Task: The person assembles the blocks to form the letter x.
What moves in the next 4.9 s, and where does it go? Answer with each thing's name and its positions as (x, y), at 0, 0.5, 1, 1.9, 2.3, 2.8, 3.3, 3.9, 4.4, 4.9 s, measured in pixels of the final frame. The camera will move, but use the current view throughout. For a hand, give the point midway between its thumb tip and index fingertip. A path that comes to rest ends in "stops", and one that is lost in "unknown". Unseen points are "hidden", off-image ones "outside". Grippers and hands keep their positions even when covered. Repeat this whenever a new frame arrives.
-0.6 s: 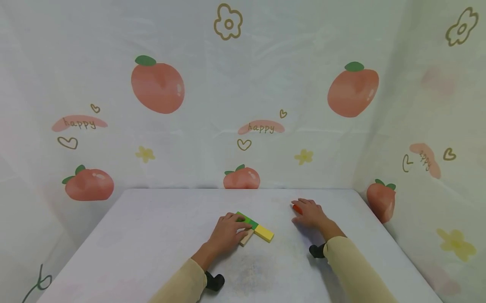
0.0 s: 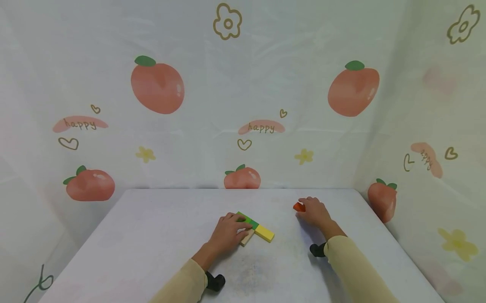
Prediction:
orange-red rectangular block: (299, 207) (298, 207) (297, 207) (296, 205) (294, 205) (292, 206) (290, 208) (286, 210) (283, 212) (281, 212)
right hand: (297, 210) (296, 211) (296, 211) (294, 208) (292, 208) (290, 209) (287, 211) (284, 213) (281, 214) (278, 215)

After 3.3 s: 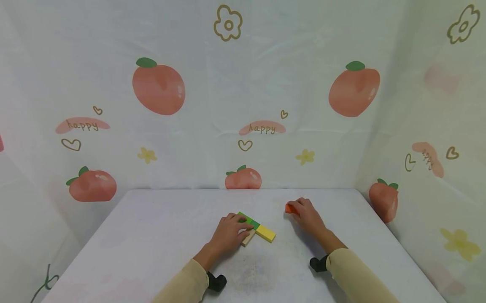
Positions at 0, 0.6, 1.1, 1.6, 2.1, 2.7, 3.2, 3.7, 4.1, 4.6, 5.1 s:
orange-red rectangular block: (291, 209) (287, 210) (284, 212) (282, 212) (280, 213) (277, 214) (274, 216) (271, 216) (269, 218) (267, 218) (264, 219)
right hand: (288, 211) (285, 214) (282, 214) (279, 215) (276, 216) (273, 217) (271, 219) (267, 220) (265, 221) (264, 221) (261, 222)

